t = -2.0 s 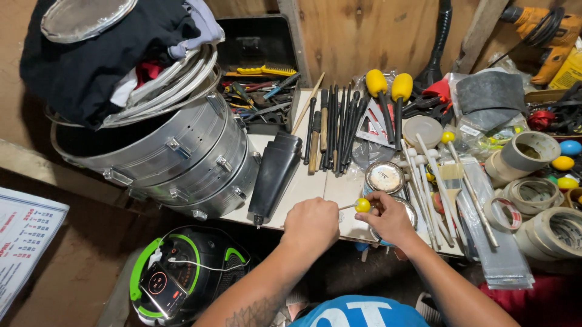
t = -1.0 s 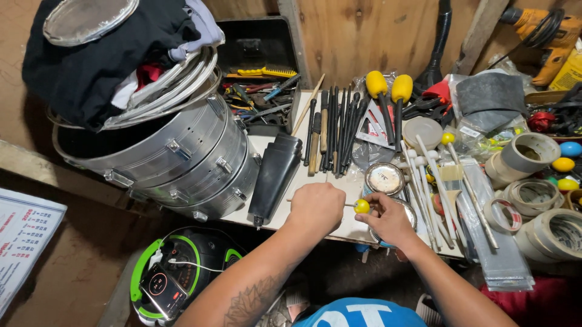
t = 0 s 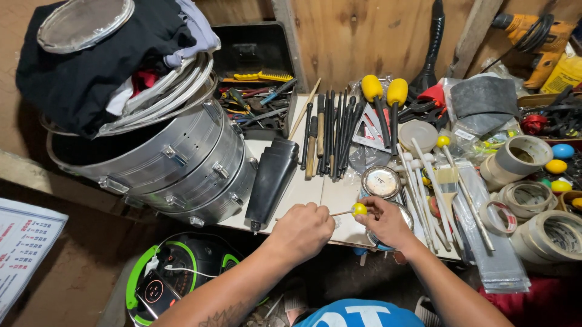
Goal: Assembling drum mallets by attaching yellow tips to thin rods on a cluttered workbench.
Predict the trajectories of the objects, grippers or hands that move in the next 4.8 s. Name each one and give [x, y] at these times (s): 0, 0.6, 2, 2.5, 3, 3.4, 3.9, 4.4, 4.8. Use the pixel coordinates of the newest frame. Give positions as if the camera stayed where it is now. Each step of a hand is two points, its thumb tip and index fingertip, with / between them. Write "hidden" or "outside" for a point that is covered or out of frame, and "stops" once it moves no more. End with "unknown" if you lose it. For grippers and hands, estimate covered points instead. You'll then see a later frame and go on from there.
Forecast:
left hand: [326, 227]/[322, 225] [317, 217]/[317, 214] [312, 215]/[315, 213] [318, 224]/[320, 218] [322, 230]/[324, 227] [319, 228]/[321, 224] [314, 224]/[315, 221] [313, 213]/[317, 216] [315, 216]/[316, 218]

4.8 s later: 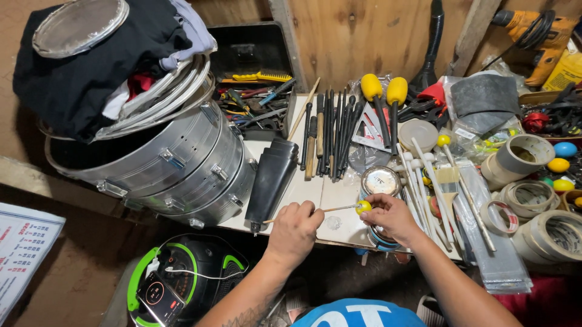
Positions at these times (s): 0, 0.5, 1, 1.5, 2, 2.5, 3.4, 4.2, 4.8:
small yellow ball tip: [364, 208] [363, 208] [364, 207] [361, 205] [372, 204] [368, 211] [370, 213] [370, 213] [370, 218]
thin wooden stick: [315, 213] [314, 210] [322, 223] [333, 216] [335, 223] [336, 230] [337, 233] [326, 230] [326, 227]
left hand: [313, 218]/[314, 221] [313, 214]/[313, 219] [321, 230]/[322, 226] [331, 222]/[335, 219] [310, 247]/[315, 244] [335, 231]/[340, 234] [337, 237]/[339, 235] [322, 235]/[325, 232] [325, 230]/[327, 226]
right hand: [361, 216]/[365, 201] [361, 216]/[365, 200] [362, 218]/[366, 202] [358, 217]/[363, 198] [371, 214]/[375, 199] [365, 222]/[372, 205] [366, 225]/[374, 206] [365, 224]/[373, 206] [373, 228]/[369, 210]

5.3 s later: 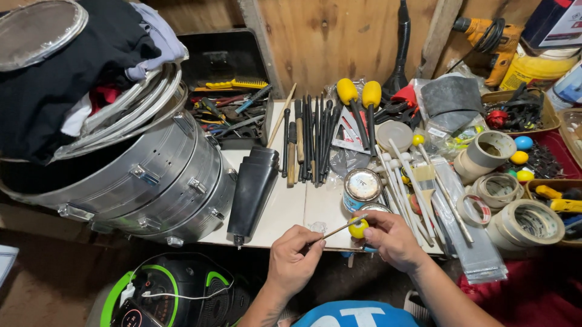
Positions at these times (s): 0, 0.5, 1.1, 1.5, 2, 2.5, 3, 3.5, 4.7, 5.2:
thin wooden stick: [319, 239] [315, 243] [307, 238] [321, 241] [322, 243] [315, 241] [308, 239] [315, 240] [311, 242] [305, 238]
left hand: [322, 242]/[324, 236] [314, 246]/[316, 244] [309, 241]/[310, 234] [321, 244]/[322, 243] [321, 244]/[323, 245] [315, 244]/[317, 241] [306, 242]/[308, 241] [315, 242]/[317, 239] [309, 244]/[312, 243] [302, 240]/[304, 239]

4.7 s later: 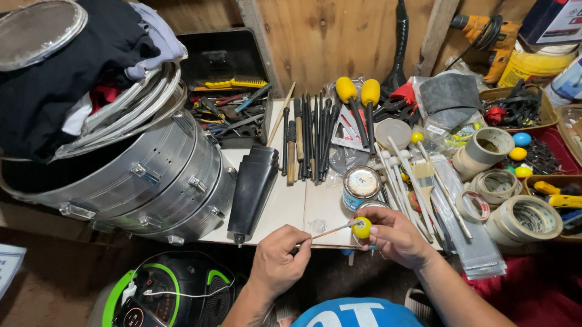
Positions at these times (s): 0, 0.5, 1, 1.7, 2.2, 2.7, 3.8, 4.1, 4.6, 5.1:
thin wooden stick: [310, 239] [303, 235] [299, 233] [294, 230] [293, 230] [288, 225] [302, 236] [315, 241] [321, 243] [315, 240]
left hand: [308, 241]/[310, 240] [301, 237]/[303, 235] [297, 234]/[299, 233] [299, 231]/[296, 232] [300, 230]/[295, 234] [294, 225]/[289, 231] [301, 239]/[302, 237] [311, 245]/[314, 241] [317, 245]/[321, 245] [312, 242]/[316, 241]
right hand: [370, 231]/[357, 215] [369, 229]/[356, 213] [367, 232]/[355, 215] [365, 233]/[353, 220] [364, 233]/[353, 219] [363, 221]/[348, 213] [367, 224]/[351, 219] [362, 236]/[354, 213] stops

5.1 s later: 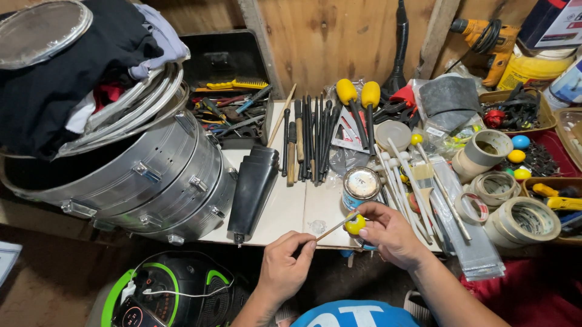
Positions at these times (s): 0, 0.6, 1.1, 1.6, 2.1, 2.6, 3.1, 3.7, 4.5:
small yellow ball tip: [355, 223] [355, 224] [354, 222] [354, 221] [352, 221] [351, 224] [351, 220] [349, 213] [349, 215]
thin wooden stick: [315, 241] [307, 243] [294, 237] [312, 244] [318, 245] [319, 244] [313, 245] [298, 243] [306, 243]
left hand: [312, 242]/[316, 241] [303, 245]/[307, 244] [290, 238]/[293, 238] [309, 248]/[313, 243] [316, 249]/[317, 244] [319, 247]/[321, 243] [313, 248]/[315, 242] [296, 247]/[299, 240] [311, 242]/[313, 236]
right hand: [360, 234]/[356, 212] [360, 235]/[356, 212] [358, 236]/[356, 212] [353, 237]/[355, 212] [355, 235]/[355, 213] [352, 238]/[351, 213] [353, 233]/[351, 212] [351, 226]/[349, 204] [347, 231]/[351, 207]

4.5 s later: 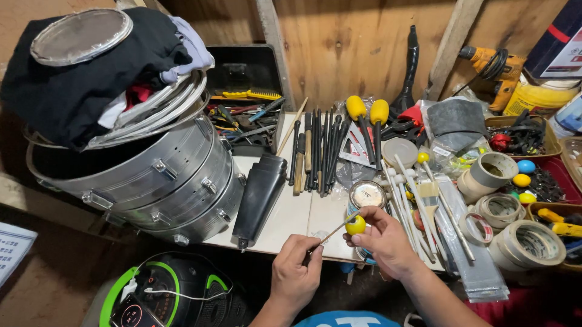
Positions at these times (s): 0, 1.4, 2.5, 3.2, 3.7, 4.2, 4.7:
small yellow ball tip: [356, 224] [352, 225] [360, 215] [371, 215] [367, 222] [368, 219] [373, 220]
thin wooden stick: [314, 248] [298, 249] [300, 228] [293, 237] [303, 242] [304, 227] [306, 225]
left hand: [318, 247]/[321, 241] [298, 252]/[301, 244] [299, 230]/[303, 225] [293, 235]/[295, 233] [300, 246]/[298, 241] [300, 236]/[301, 227] [300, 238]/[301, 233]
right hand: [353, 240]/[358, 217] [355, 239]/[352, 216] [360, 227]/[360, 207] [376, 219]/[369, 212] [370, 228]/[367, 214] [367, 227]/[370, 211] [372, 230]/[376, 214]

